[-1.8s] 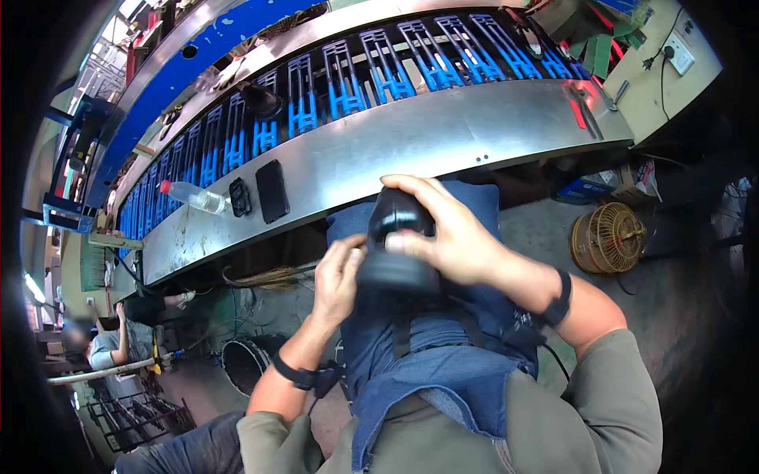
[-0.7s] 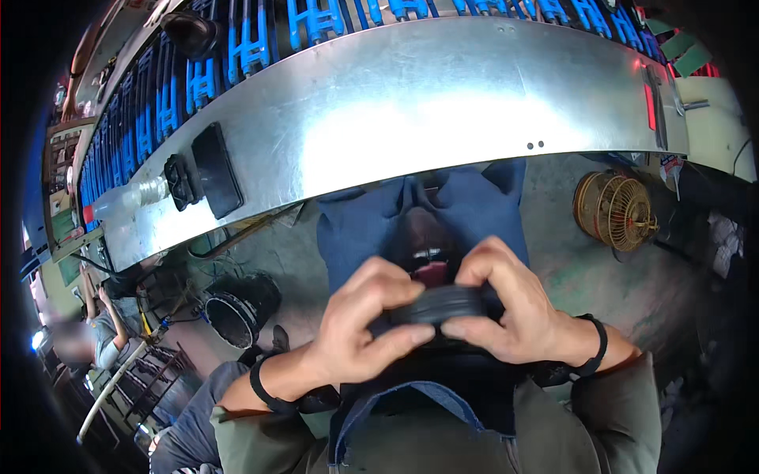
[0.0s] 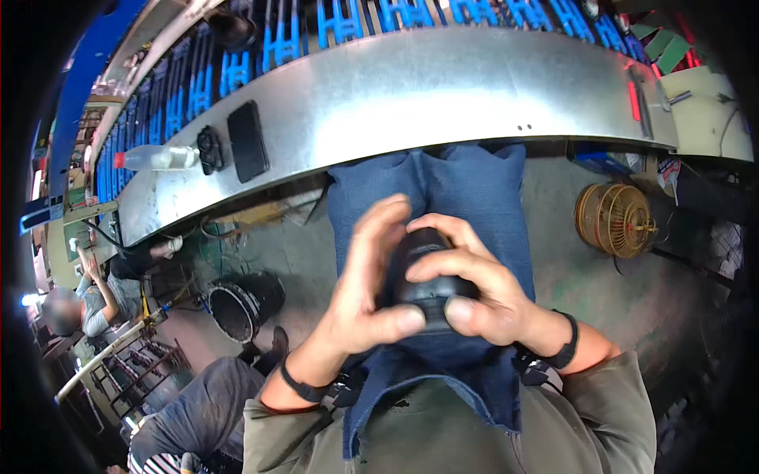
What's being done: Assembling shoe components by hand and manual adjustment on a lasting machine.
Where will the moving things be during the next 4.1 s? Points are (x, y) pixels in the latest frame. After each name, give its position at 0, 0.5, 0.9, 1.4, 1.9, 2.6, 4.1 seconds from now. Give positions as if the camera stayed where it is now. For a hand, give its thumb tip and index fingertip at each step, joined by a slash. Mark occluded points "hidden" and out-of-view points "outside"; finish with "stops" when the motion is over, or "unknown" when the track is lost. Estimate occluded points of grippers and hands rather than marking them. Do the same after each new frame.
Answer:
black shoe with sole on green last: (427, 278) (422, 410) (437, 300) (438, 245) (516, 217) (304, 7) hidden
black shoe upper on green last: outside outside outside outside outside (580, 6) (608, 68)
left hand: (423, 314)/(416, 223) (356, 235)/(331, 149) (443, 284)/(383, 199) (435, 219)/(381, 165) (452, 278)/(435, 224) (305, 24)/(277, 19) unknown
right hand: (448, 304)/(414, 265) (449, 253)/(470, 129) (433, 274)/(438, 180) (444, 211)/(454, 155) (602, 199)/(571, 167) (583, 9)/(594, 13) (570, 103)/(592, 93)

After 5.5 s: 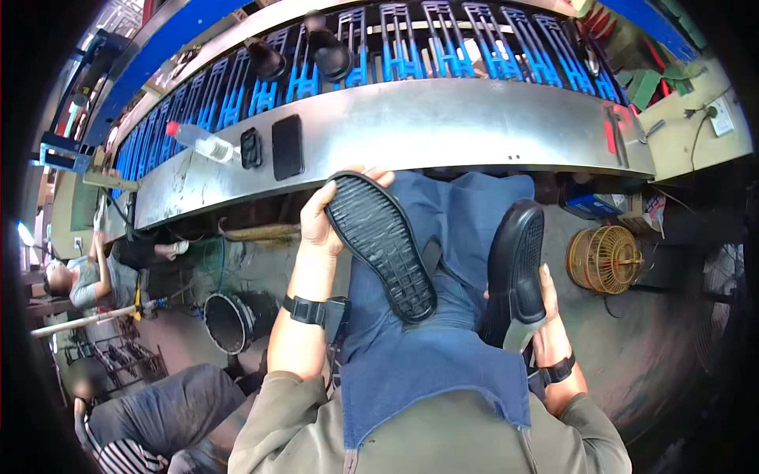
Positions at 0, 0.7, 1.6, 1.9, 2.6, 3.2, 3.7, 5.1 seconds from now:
black shoe upper on green last: (515, 273) (577, 274) (565, 272) (566, 271) (630, 234) (663, 230) (667, 216) (649, 219)
black rubber sole: (379, 245) (470, 237) (482, 247) (485, 254) (495, 252) (532, 220) (535, 208) (527, 213)
left hand: (330, 176)/(365, 167) (439, 207)/(488, 205) (466, 240)/(503, 223) (470, 256)/(506, 233) (506, 307)/(506, 234) (533, 276)/(532, 194) (520, 244)/(530, 179) (518, 262)/(538, 199)
right hand: (553, 260)/(510, 251) (529, 285)/(473, 265) (529, 283)/(478, 269) (529, 287)/(479, 272) (531, 275)/(475, 271) (551, 239)/(501, 222) (560, 239)/(502, 233) (543, 232)/(512, 217)

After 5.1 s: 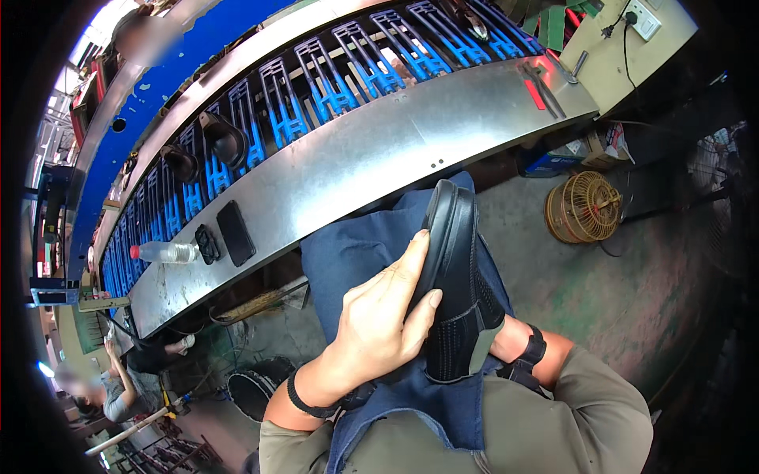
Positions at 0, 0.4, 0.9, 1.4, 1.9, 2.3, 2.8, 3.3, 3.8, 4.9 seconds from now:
black shoe upper on green last: (465, 290) (412, 251) (347, 337) (369, 337) (372, 339) (373, 313) (385, 277) (390, 262) (378, 232) (409, 306)
black rubber sole: (432, 243) (366, 237) (349, 281) (368, 287) (362, 294) (385, 278) (396, 293) (421, 323) (393, 268) (418, 339)
left hand: (432, 298)/(424, 234) (421, 275)/(357, 211) (304, 316)/(341, 251) (358, 301)/(302, 234) (351, 291)/(319, 239) (324, 265)/(355, 240) (329, 265)/(351, 249) (425, 384)/(424, 377) (398, 290)/(383, 266) (412, 339)/(414, 267)
right hand: (464, 249)/(423, 248) (445, 230)/(400, 223) (354, 312)/(338, 244) (381, 304)/(355, 261) (368, 323)/(360, 269) (450, 348)/(420, 317) (380, 237)/(366, 221) (466, 362)/(463, 351) (412, 276)/(405, 244) (424, 319)/(404, 311)

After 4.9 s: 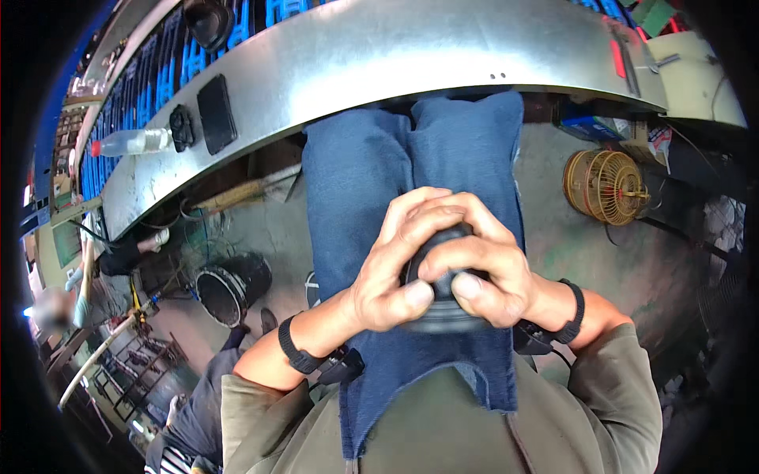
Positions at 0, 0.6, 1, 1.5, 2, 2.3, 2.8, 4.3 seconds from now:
black shoe upper on green last: (439, 267) (392, 140) (410, 222) (411, 206) (413, 203) (392, 200) (462, 185) hidden
black rubber sole: (442, 318) (435, 243) (429, 196) (429, 120) (416, 114) (394, 135) hidden hidden
black shoe upper on green last: outside outside outside outside outside outside outside (511, 24)
left hand: (433, 314)/(456, 210) (246, 211)/(233, 101) (432, 260)/(380, 160) (427, 158)/(397, 112) (419, 154)/(378, 115) (405, 188)/(364, 145) (397, 223)/(414, 213) unknown
right hand: (458, 292)/(432, 274) (498, 146)/(480, 47) (427, 256)/(438, 136) (435, 157)/(445, 99) (429, 149)/(436, 107) (413, 177)/(428, 125) (576, 232)/(560, 184) (513, 100)/(541, 74)

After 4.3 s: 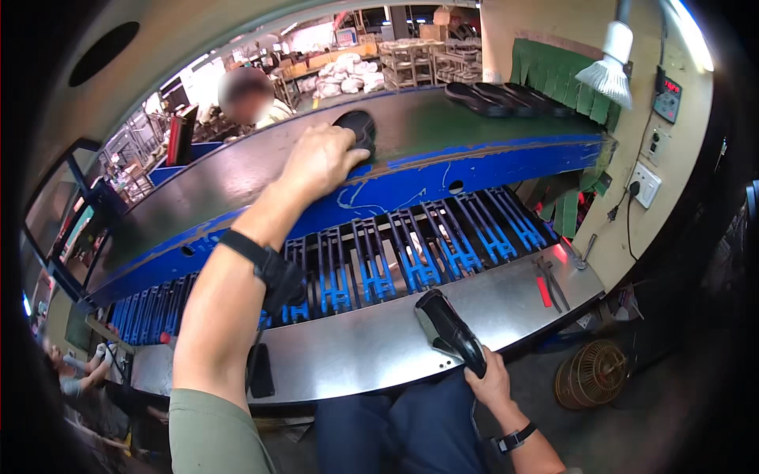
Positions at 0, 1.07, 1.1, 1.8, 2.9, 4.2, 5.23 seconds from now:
black shoe upper on green last: (451, 332) outside outside outside outside outside outside
black rubber sole: (355, 134) (333, 473) outside outside outside (407, 459) (398, 467)
left hand: (363, 155)/(346, 150) (289, 433)/(319, 418) (276, 435)/(316, 422) (301, 464)/(349, 459) outside/(370, 472) outside/(401, 445) outside/(393, 460)
right hand: (470, 370)/(488, 344) (467, 456)/(440, 459) (470, 457)/(442, 460) outside outside (464, 457)/(413, 457) (451, 462)/(404, 470)

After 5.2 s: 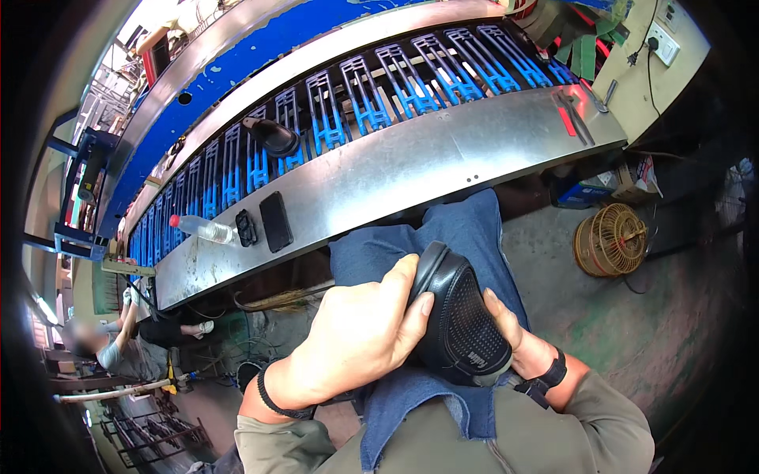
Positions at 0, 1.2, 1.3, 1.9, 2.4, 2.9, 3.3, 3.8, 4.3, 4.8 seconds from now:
black shoe upper on green last: (465, 320) (479, 316) (479, 316) (480, 311) (467, 294) (333, 331) (341, 337) (354, 346) (375, 310) (408, 282)
black rubber sole: (425, 273) (440, 283) (439, 284) (440, 274) (424, 266) (332, 275) (355, 300) (371, 315) (387, 267) (410, 288)
left hand: (424, 301)/(417, 260) (434, 340)/(433, 265) (435, 338)/(430, 259) (435, 308)/(435, 255) (455, 316)/(410, 241) (269, 297)/(320, 266) (310, 320)/(315, 259) (331, 314)/(317, 253) (326, 253)/(370, 248) (357, 231)/(382, 222)
right hand: (484, 285)/(432, 300) (493, 279)/(442, 286) (493, 279)/(441, 285) (492, 283)/(445, 288) (490, 264)/(438, 274) (382, 350)/(377, 305) (361, 327)/(325, 267) (379, 317)/(343, 279) (423, 349)/(386, 337) (412, 210)/(404, 217)

